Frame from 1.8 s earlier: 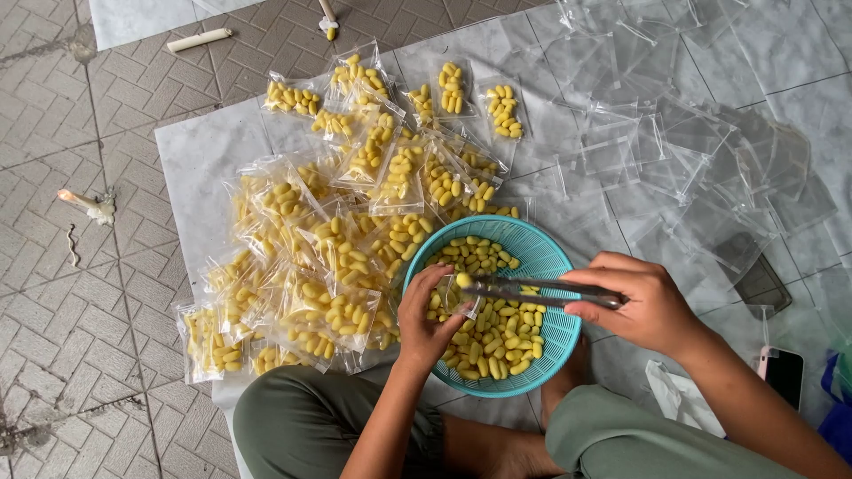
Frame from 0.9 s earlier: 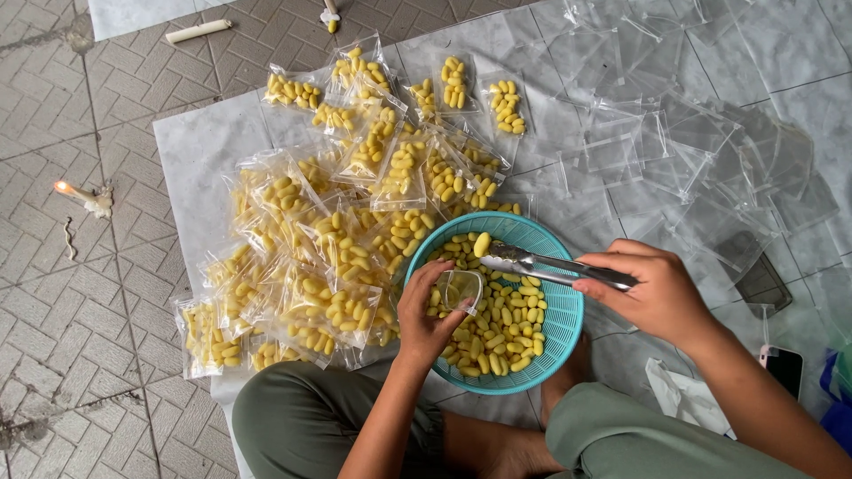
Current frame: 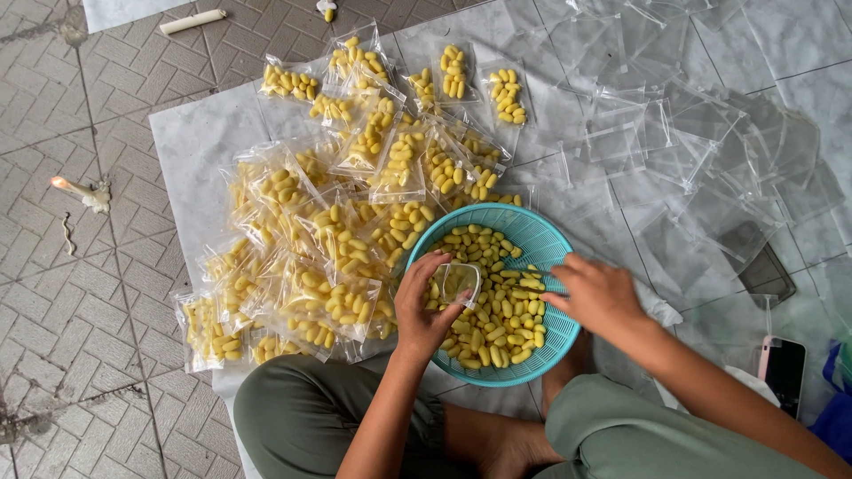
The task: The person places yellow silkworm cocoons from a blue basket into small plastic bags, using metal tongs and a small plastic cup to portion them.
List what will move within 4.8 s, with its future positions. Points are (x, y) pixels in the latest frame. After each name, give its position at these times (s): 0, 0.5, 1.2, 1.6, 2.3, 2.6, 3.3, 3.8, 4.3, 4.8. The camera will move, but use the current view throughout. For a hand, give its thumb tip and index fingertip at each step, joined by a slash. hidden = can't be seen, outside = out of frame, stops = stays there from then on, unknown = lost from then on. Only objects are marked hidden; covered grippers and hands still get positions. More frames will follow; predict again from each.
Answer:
metal tongs: (535, 283) (573, 269) (524, 276) (569, 249) (547, 268) (557, 248) (564, 251) (548, 258) (570, 283) (552, 250)
small clear plastic bag: (457, 285) (460, 284) (464, 288) (466, 286) (463, 284) (461, 289) (446, 271) (442, 284) (455, 296) (450, 295)
left hand: (471, 289)/(449, 257) (473, 289)/(449, 253) (477, 292)/(456, 256) (479, 290)/(458, 255) (479, 288)/(457, 254) (476, 282)/(457, 259) (464, 284)/(423, 234) (371, 274)/(426, 237) (418, 298)/(471, 266) (383, 295)/(462, 261)
right hand: (544, 299)/(551, 272) (585, 287)/(585, 254) (530, 287)/(536, 267) (590, 264)/(590, 243) (552, 282)/(568, 268) (570, 263)/(580, 245) (590, 271)/(593, 242) (554, 274)/(563, 251) (602, 304)/(593, 259) (565, 269)/(573, 242)

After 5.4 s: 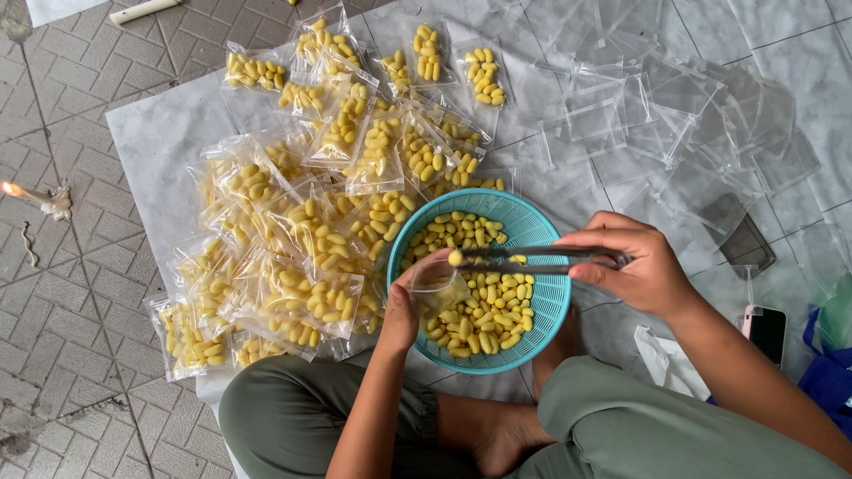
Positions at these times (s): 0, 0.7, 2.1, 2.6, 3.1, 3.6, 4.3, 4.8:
metal tongs: (543, 259) (529, 243) (547, 227) (524, 253) (515, 257) (531, 269) (518, 265) (547, 258)
left hand: (381, 287)/(446, 250) (371, 283)/(447, 252) (377, 290)/(450, 254) (376, 291)/(448, 252) (383, 290)/(447, 251) (466, 301)/(463, 262) (465, 292)/(466, 270) (461, 296)/(466, 267)
right hand: (562, 271)/(559, 241) (532, 257)/(542, 234) (563, 241)/(569, 225) (536, 265)/(541, 247) (525, 273)/(535, 251) (554, 283)/(550, 248) (526, 283)/(537, 264) (567, 280)/(567, 237)

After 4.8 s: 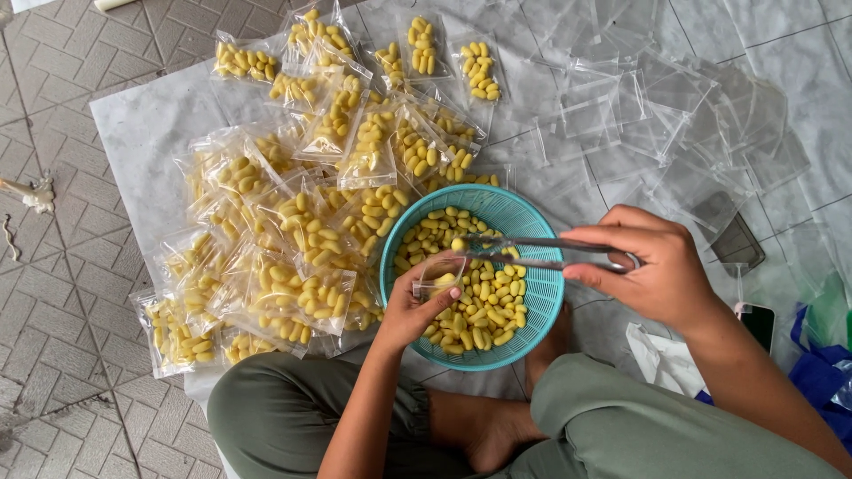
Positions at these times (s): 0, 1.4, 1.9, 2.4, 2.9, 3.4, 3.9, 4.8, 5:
metal tongs: (546, 253) (555, 258) (553, 240) (522, 271) (524, 270) (521, 259) (528, 253) stops
small clear plastic bag: (439, 279) (448, 285) (446, 282) (448, 283) (452, 291) (463, 309) (477, 316) stops
left hand: (459, 291)/(464, 262) (468, 294)/(472, 269) (462, 290)/(472, 259) (462, 278)/(472, 251) (467, 281)/(466, 251) (454, 276)/(462, 270) (485, 291)/(485, 290) (482, 295)/(479, 296) (480, 296)/(477, 298)
right hand: (566, 275)/(565, 233) (575, 279)/(577, 242) (562, 259)/(581, 232) (535, 290)/(547, 270) (533, 289)/(539, 265) (524, 273)/(522, 248) (491, 292)/(486, 288) (489, 292)/(490, 293) (489, 293)/(495, 290)

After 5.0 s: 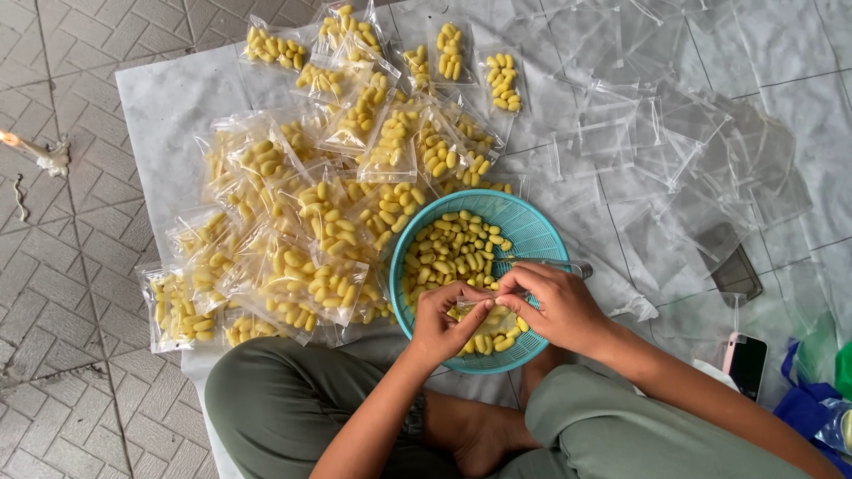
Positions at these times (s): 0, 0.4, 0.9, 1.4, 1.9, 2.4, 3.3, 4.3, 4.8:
small clear plastic bag: (485, 321) (486, 315) (502, 310) (505, 302) (499, 306) (463, 268) (502, 73) stops
small clear plastic bag: hidden hidden hidden hidden hidden hidden (669, 248) (454, 296) (477, 352)
left hand: (490, 301)/(487, 303) (486, 292)/(478, 302) (504, 313)/(503, 284) (517, 321)/(503, 308) (499, 300)/(499, 296) (457, 283)/(466, 288) (475, 304)/(477, 270) (479, 315)/(450, 257) (482, 356)/(497, 308)
right hand: (499, 299)/(505, 296) (498, 295)/(513, 298) (520, 282)/(538, 289) (502, 303)/(508, 294) (497, 309)/(497, 290) (506, 290)/(501, 274) (653, 260)/(685, 222) (497, 343)/(474, 322) (507, 343)/(487, 303)

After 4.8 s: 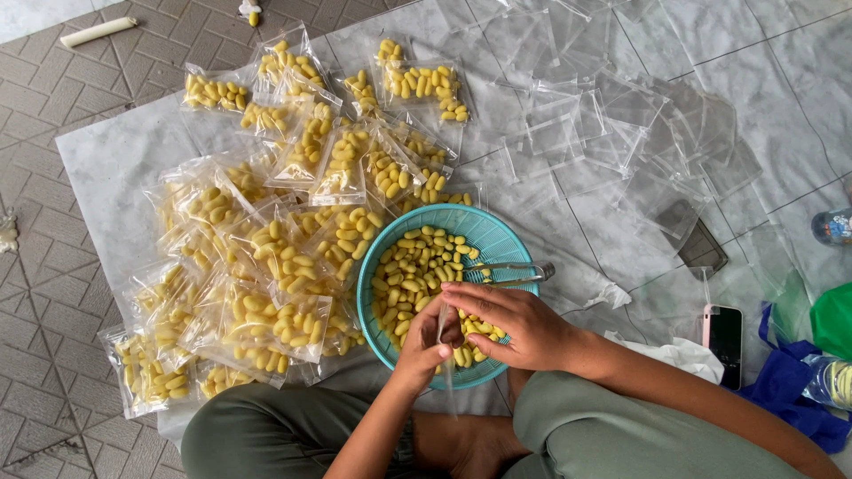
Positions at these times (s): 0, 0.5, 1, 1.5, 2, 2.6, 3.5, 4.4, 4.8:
metal tongs: (507, 273) (507, 273) (507, 273) (507, 273) (507, 273) (503, 275) (502, 268) (532, 278) (501, 259)
small clear plastic bag: (446, 349) (441, 334) (436, 366) (466, 342) (470, 335) (413, 300) (386, 293) (411, 295) (408, 296)
left hand: (451, 352)/(465, 305) (447, 348)/(467, 295) (459, 374)/(490, 334) (461, 389)/(478, 357) (468, 374)/(463, 353) (433, 329)/(412, 275) (416, 301)/(377, 268) (431, 311)/(396, 266) (432, 310)/(390, 261)
right hand: (471, 335)/(445, 299) (473, 357)/(443, 332) (478, 367)/(445, 338) (503, 340)/(468, 305) (503, 330)/(471, 299) (498, 286)/(487, 255) (516, 285)/(518, 260) (573, 300)/(566, 257) (511, 272)/(521, 251)

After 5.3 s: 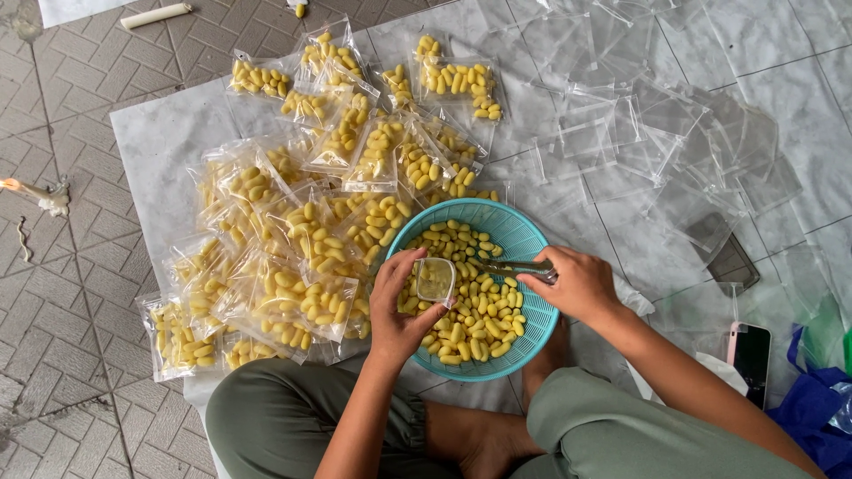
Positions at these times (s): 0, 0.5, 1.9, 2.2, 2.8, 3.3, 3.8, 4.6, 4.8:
metal tongs: (513, 269) (564, 257) (530, 250) (528, 256) (525, 265) (563, 258) (528, 263) (556, 280) (551, 286)
small clear plastic bag: (433, 281) (434, 280) (431, 283) (436, 284) (438, 282) (440, 283) (434, 279) (438, 311) (437, 309)
left hand: (454, 297)/(420, 246) (453, 298)/(423, 249) (455, 298)/(418, 242) (457, 301)/(421, 246) (460, 302)/(423, 243) (459, 300)/(425, 243) (448, 301)/(416, 242) (417, 321)/(449, 279) (413, 302)/(458, 287)
right hand: (524, 279)/(538, 264) (602, 264)/(596, 248) (550, 263)/(556, 245) (542, 269)/(552, 254) (534, 281)/(540, 260) (588, 267)/(594, 247) (528, 276)/(538, 253) (586, 285)/(584, 259) (592, 296)/(580, 265)

